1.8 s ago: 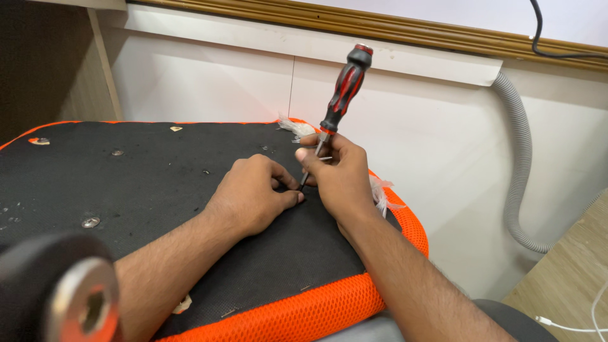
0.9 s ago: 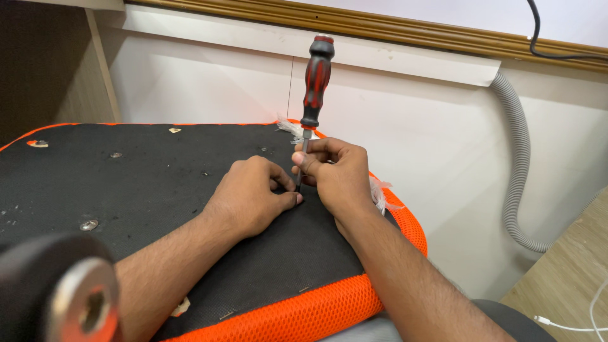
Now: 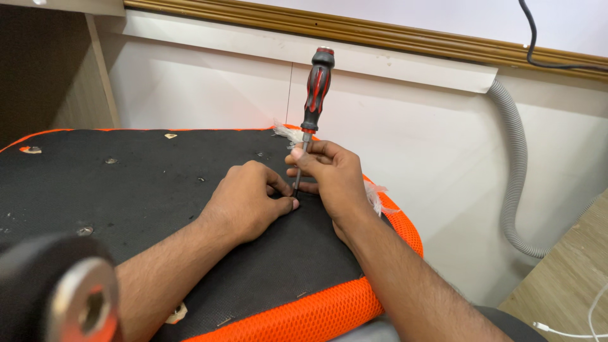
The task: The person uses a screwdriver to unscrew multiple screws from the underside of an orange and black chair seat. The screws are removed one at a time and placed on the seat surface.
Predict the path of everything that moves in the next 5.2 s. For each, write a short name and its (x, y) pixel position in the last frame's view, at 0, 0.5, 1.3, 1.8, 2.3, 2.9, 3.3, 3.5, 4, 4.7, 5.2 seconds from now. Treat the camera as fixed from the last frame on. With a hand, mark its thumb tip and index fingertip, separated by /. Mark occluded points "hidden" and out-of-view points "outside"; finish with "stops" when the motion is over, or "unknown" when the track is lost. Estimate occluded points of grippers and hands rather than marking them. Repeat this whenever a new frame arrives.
red and black screwdriver: (312, 115) (318, 114) (304, 112) (310, 112) (307, 113) (316, 113) (302, 114) (310, 111) (319, 113) (332, 117) (335, 122)
right hand: (297, 154)/(297, 151) (299, 151)/(295, 147) (288, 166)/(290, 156) (291, 159)/(293, 157) (289, 161)/(293, 161) (289, 161)/(293, 159) (294, 156)/(297, 149) (289, 162)/(298, 152) (305, 162)/(300, 150) (308, 161)/(299, 148) (310, 161)/(303, 151)

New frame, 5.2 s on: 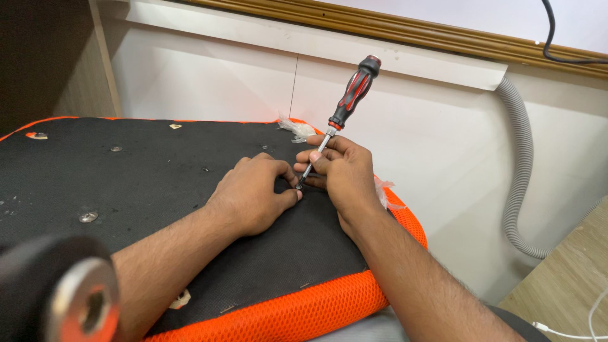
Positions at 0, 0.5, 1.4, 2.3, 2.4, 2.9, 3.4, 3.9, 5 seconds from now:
red and black screwdriver: (341, 114) (343, 115) (333, 101) (318, 98) (322, 101) (329, 104) (331, 102) (321, 101) (328, 102)
left hand: (299, 199)/(290, 190) (299, 199)/(291, 189) (299, 194)/(288, 180) (308, 186)/(295, 185) (306, 189)/(297, 184) (305, 188)/(297, 181) (304, 188)/(297, 184) (305, 191)/(295, 183) (301, 192)/(294, 183)
right hand: (315, 153)/(308, 142) (316, 153)/(310, 143) (303, 151)/(305, 143) (297, 150)/(307, 143) (306, 144)/(302, 131) (296, 147)/(309, 141) (299, 148)/(311, 147) (294, 147)/(312, 140) (315, 143)/(305, 136)

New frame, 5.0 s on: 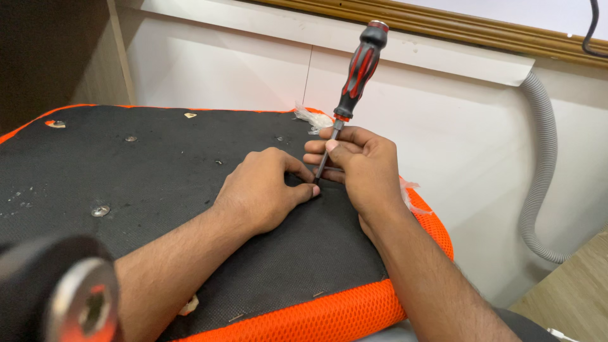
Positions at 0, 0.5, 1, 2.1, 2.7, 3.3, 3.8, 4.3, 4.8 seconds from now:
red and black screwdriver: (349, 99) (349, 99) (347, 103) (345, 101) (346, 105) (338, 105) (351, 111) (337, 109) (336, 109)
left hand: (316, 195)/(308, 184) (317, 195)/(308, 185) (317, 196)/(308, 185) (314, 195)/(306, 186) (315, 196)/(306, 188) (317, 201)/(305, 190) (299, 195)/(298, 180) (301, 198)/(297, 185) (300, 197)/(295, 178)
right hand: (332, 143)/(322, 135) (314, 147)/(332, 145) (319, 143)/(325, 144) (309, 144)/(327, 147) (317, 148)/(333, 144) (309, 151)/(313, 141) (313, 151)/(320, 149) (307, 162)/(322, 158) (311, 161)/(323, 153)

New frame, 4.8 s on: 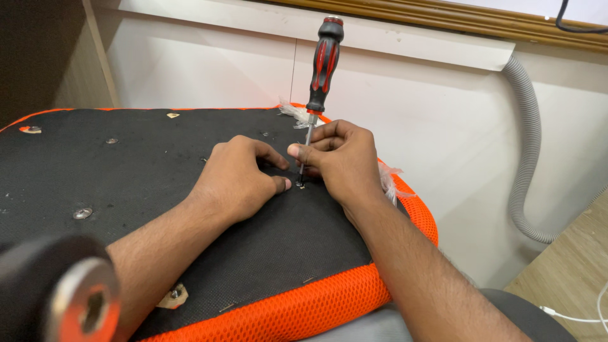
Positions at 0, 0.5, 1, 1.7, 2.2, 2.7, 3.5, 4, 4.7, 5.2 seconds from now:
red and black screwdriver: (317, 97) (314, 96) (340, 91) (354, 112) (365, 112) (324, 100) (226, 105) (183, 83) (175, 84) (192, 80)
small black screw: (300, 181) (299, 181) (302, 178) (314, 189) (321, 192) (278, 181) (182, 195) (174, 185) (180, 183) hidden
left hand: (287, 186)/(281, 168) (288, 185)/(280, 171) (279, 189)/(248, 147) (238, 205)/(215, 156) (206, 210)/(213, 162) (193, 216)/(190, 164) (176, 191)/(170, 185) (166, 191)/(165, 182) (170, 196)/(162, 193) (199, 187)/(182, 179)
right hand: (296, 150)/(308, 141) (301, 150)/(300, 141) (306, 144)/(312, 136) (323, 156)/(324, 150) (332, 159)/(334, 153) (291, 145)/(290, 139) (196, 153)/(196, 151) (167, 141)/(168, 139) (170, 152)/(174, 151) (163, 105)/(194, 95)

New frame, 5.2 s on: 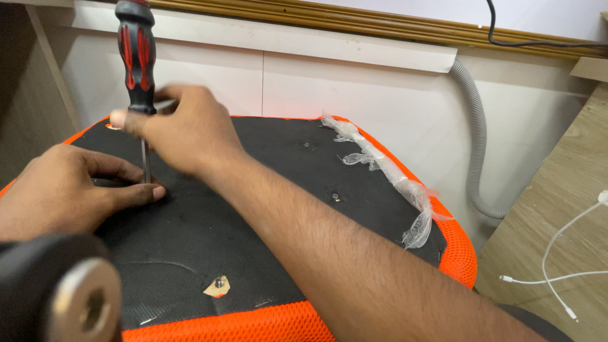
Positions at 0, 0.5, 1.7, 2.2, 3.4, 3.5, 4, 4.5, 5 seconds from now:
red and black screwdriver: (142, 93) (117, 98) (128, 96) (109, 98) (131, 103) (132, 103) (134, 102) (127, 100) (132, 95)
left hand: (160, 199)/(142, 194) (158, 208)/(131, 202) (139, 211)/(108, 201) (143, 216)/(117, 191) (134, 219)/(111, 204) (132, 220)/(106, 209) (138, 218)/(112, 202) (133, 221)/(116, 201) (132, 215)/(121, 194)
right hand: (113, 120)/(146, 108) (106, 83)/(114, 87) (122, 165)/(115, 155) (125, 163)/(124, 148) (125, 168)/(113, 155) (127, 162)/(114, 155) (128, 161)/(116, 152) (126, 161)/(115, 149) (124, 159)/(135, 148)

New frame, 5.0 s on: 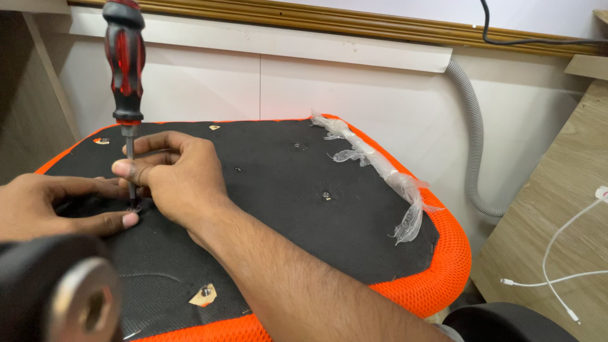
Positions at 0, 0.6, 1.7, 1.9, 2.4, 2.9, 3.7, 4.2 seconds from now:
red and black screwdriver: (127, 102) (71, 105) (100, 104) (115, 105) (110, 102) (128, 102) (161, 106) (149, 101)
orange and black chair seat: (235, 204) (235, 204) (235, 204) (235, 204) (235, 204) (235, 204) (235, 204) (266, 198)
left hand: (130, 220)/(120, 201) (134, 222)/(118, 209) (133, 220)/(121, 214) (134, 223)/(120, 213) (137, 221)/(125, 206) (140, 220)/(130, 201) (148, 218)/(122, 205) (170, 203)/(157, 185)
right hand: (121, 165)/(132, 154) (113, 171)/(107, 162) (91, 186)/(105, 180) (104, 189)/(133, 172) (122, 180)/(130, 161) (112, 183)/(137, 170) (128, 173)/(138, 168) (149, 174)/(152, 167)

